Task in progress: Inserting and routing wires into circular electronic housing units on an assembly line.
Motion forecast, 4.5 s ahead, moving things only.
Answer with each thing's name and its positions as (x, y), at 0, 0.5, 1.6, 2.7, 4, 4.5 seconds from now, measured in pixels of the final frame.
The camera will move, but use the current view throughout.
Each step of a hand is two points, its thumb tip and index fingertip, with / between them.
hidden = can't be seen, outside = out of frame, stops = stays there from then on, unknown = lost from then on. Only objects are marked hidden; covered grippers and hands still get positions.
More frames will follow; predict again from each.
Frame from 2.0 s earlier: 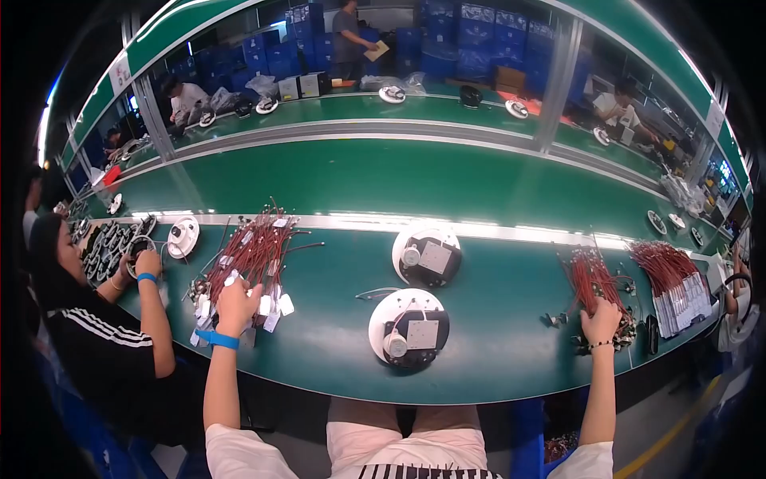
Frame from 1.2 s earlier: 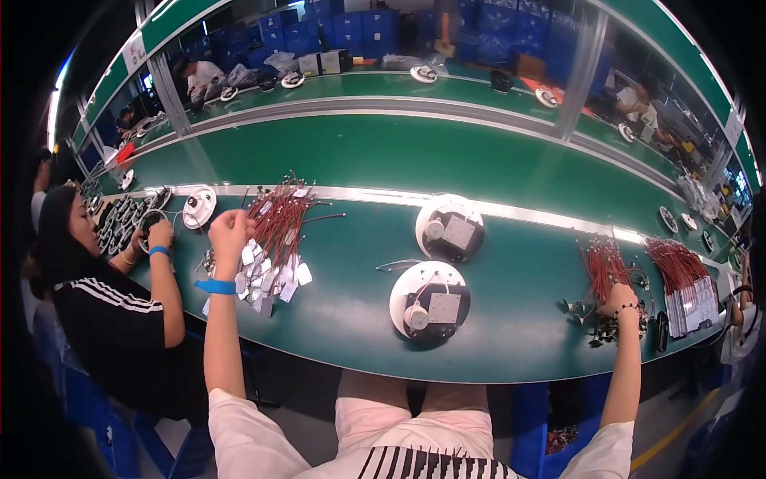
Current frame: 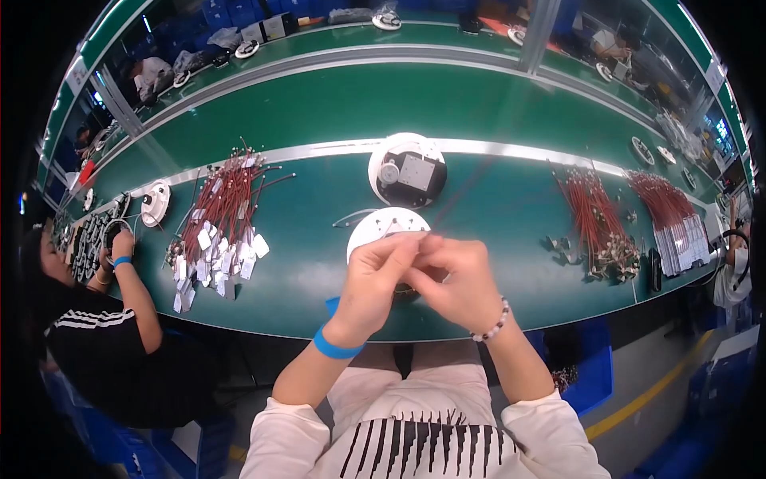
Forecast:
round white housing with black motor plate: (388, 239) (388, 239) (388, 239) (396, 253) (414, 251) (420, 257)
red wire with white tag: (413, 243) (463, 306) (466, 286) (499, 246) (493, 267) (462, 246)
red wire with small circuit board: (449, 218) (490, 262) (433, 234) (493, 240) (421, 223) (445, 235)
left hand: (408, 239)/(432, 241) (441, 330)/(447, 341) (405, 228)/(421, 205) (393, 204)/(383, 228) (403, 213)/(419, 224) (401, 226)/(413, 233)
right hand: (405, 268)/(410, 262) (469, 283)/(462, 288) (433, 241)/(428, 234) (426, 227)/(427, 222) (436, 219)/(423, 217) (424, 206)/(421, 200)

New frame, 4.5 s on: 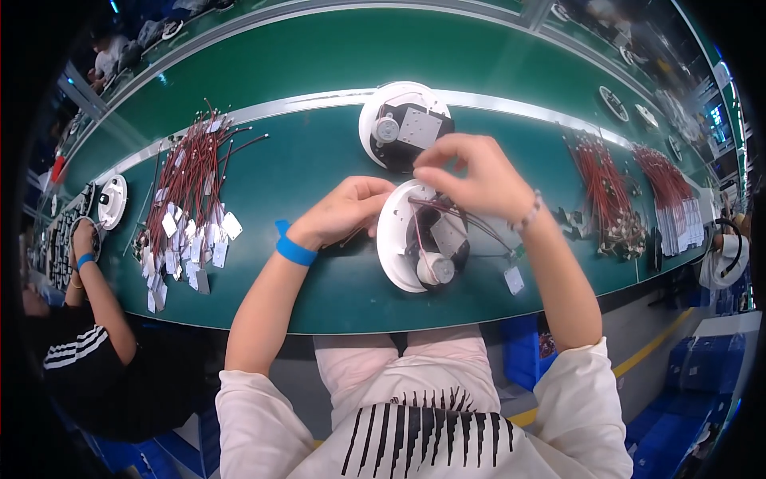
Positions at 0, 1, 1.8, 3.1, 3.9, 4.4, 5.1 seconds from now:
round white housing with black motor plate: (423, 237) (428, 246) (125, 165) (114, 200) stops
red wire with white tag: (473, 224) (422, 205) hidden hidden hidden hidden hidden
red wire with small circuit board: (452, 210) (414, 202) hidden hidden hidden hidden hidden
red wire with small circuit board: hidden hidden hidden (627, 205) (465, 245) (479, 241) (394, 256)
red wire with white tag: hidden hidden hidden hidden (213, 185) (138, 169) (389, 264)
left hand: (396, 196)/(409, 203) (382, 168)/(396, 158) (143, 164)/(134, 175) (322, 149)/(327, 123) (219, 195)/(211, 204) (142, 164)/(142, 182) (396, 224)/(406, 230)
right hand: (427, 175)/(422, 166) (435, 197)/(426, 194) (435, 202)/(436, 211) (637, 205)/(631, 218) (484, 276)/(466, 294) (493, 276)/(472, 292) (395, 319)/(377, 327)

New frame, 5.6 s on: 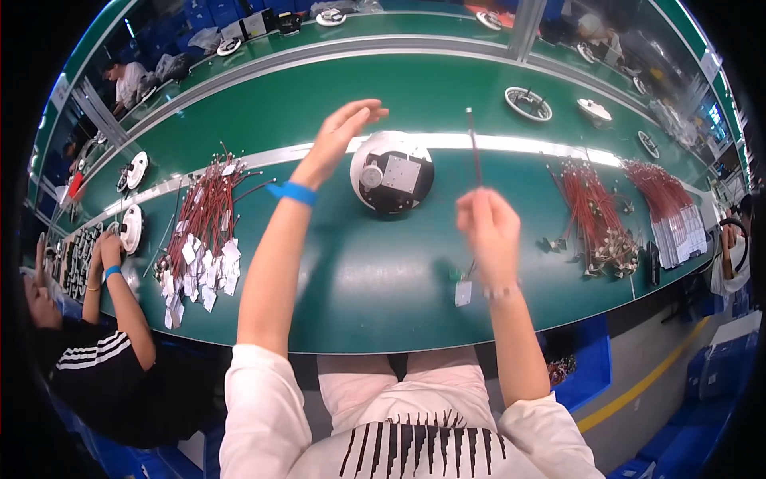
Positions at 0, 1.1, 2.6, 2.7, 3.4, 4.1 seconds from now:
round white housing with black motor plate: (391, 172) (426, 265) (429, 272) (430, 272) stops
red wire with small circuit board: (478, 180) (471, 234) (424, 233) (422, 234) (438, 229) (427, 241)
red wire with white tag: (479, 192) (475, 235) (425, 232) (423, 234) (441, 229) (428, 242)
left hand: (368, 108)/(382, 105) (402, 230)/(395, 254) (409, 231)/(419, 253) (408, 232)/(417, 254) (411, 232)/(413, 249) (413, 238)/(424, 244)
right hand: (478, 191)/(458, 204) (494, 237)/(490, 233) (435, 239)/(443, 238) (434, 237)/(442, 236) (447, 233)/(440, 228) (447, 232)/(452, 232)

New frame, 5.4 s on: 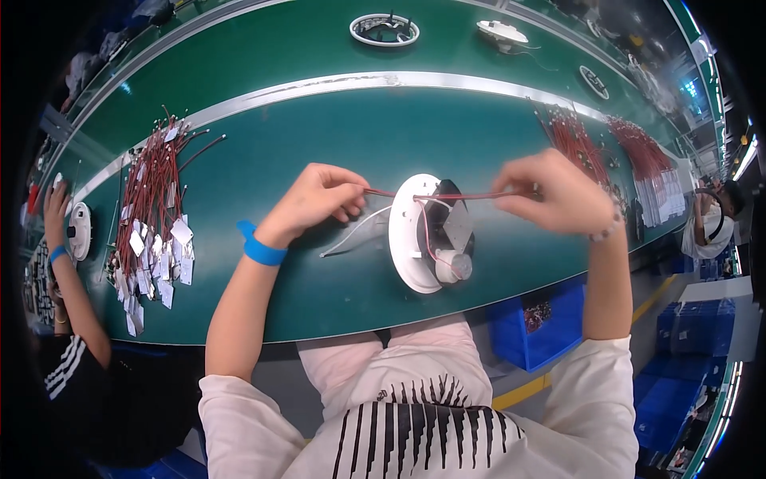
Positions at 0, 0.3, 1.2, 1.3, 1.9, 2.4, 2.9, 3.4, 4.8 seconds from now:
round white housing with black motor plate: (431, 234) (431, 234) (432, 223) (429, 226) (205, 184) (96, 185) (84, 224) stops
round white housing with black motor plate: (502, 34) (502, 34) (502, 34) (502, 34) (502, 34) (502, 34) (502, 34) (455, 4) (423, 241)
red wire with small circuit board: (461, 196) (449, 192) (312, 213) (312, 213) hidden hidden hidden hidden hidden
red wire with white tag: (467, 196) (453, 192) (316, 217) (316, 217) hidden hidden hidden hidden hidden
left hand: (361, 186)/(369, 190) (351, 193)/(371, 157) (394, 212)/(401, 208) (394, 208)/(404, 208) (196, 197)/(193, 200) (112, 199)/(105, 208) (142, 112)/(137, 101) (426, 22)/(430, 14) (360, 221)/(357, 202)
right hand: (505, 210)/(504, 201) (485, 202)/(476, 193) (432, 216)/(419, 157) (435, 216)/(423, 163) (442, 200)/(441, 159) (431, 206)/(428, 184) (419, 200)/(418, 188) (431, 180)/(436, 177) (424, 179)/(420, 185)

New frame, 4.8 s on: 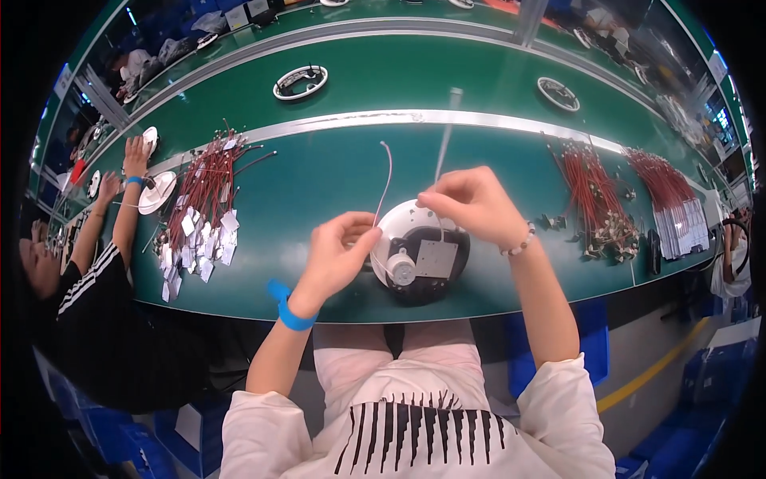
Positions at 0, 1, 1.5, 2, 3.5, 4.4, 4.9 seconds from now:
red wire with white tag: hidden hidden (223, 201) (184, 167) (400, 212) (454, 248) (456, 207)
left hand: (377, 234)/(378, 219) (408, 230)/(409, 226) (232, 201)/(217, 205) (194, 172)/(199, 172) (382, 195)/(383, 169) (399, 209)/(388, 206) (399, 208)/(392, 211)
right hand: (425, 200)/(425, 206) (416, 187)/(409, 184) (453, 165)/(437, 162) (439, 164)/(421, 173) (405, 222)/(386, 211) (446, 213)/(448, 211) (447, 205)/(450, 206)

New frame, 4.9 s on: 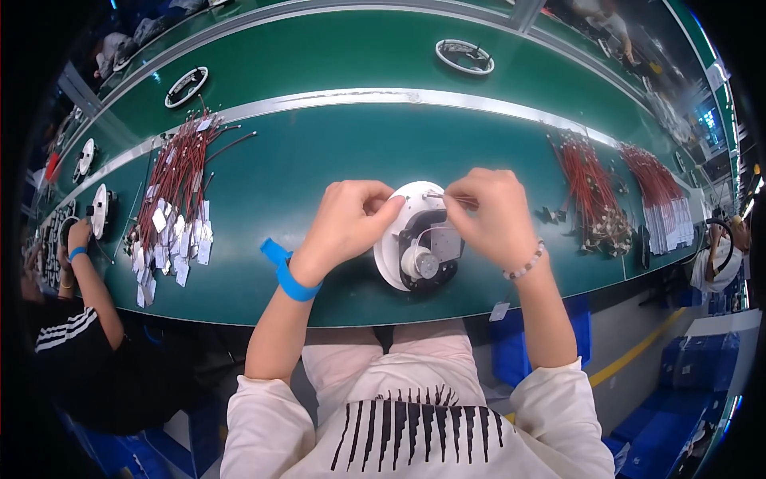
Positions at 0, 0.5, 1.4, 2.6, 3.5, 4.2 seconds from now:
red wire with white tag: (464, 201) (507, 249) (500, 260) (497, 263) (487, 253) (495, 233)
left hand: (401, 200)/(391, 202) (400, 199)/(393, 199) (401, 199)/(394, 194) (418, 203)/(425, 186) (412, 204)/(417, 193) (408, 197)/(412, 182)
right hand: (455, 199)/(458, 200) (456, 195)/(457, 195) (439, 187)/(449, 185) (438, 202)/(440, 195) (445, 204)/(447, 201) (442, 197)/(449, 195)

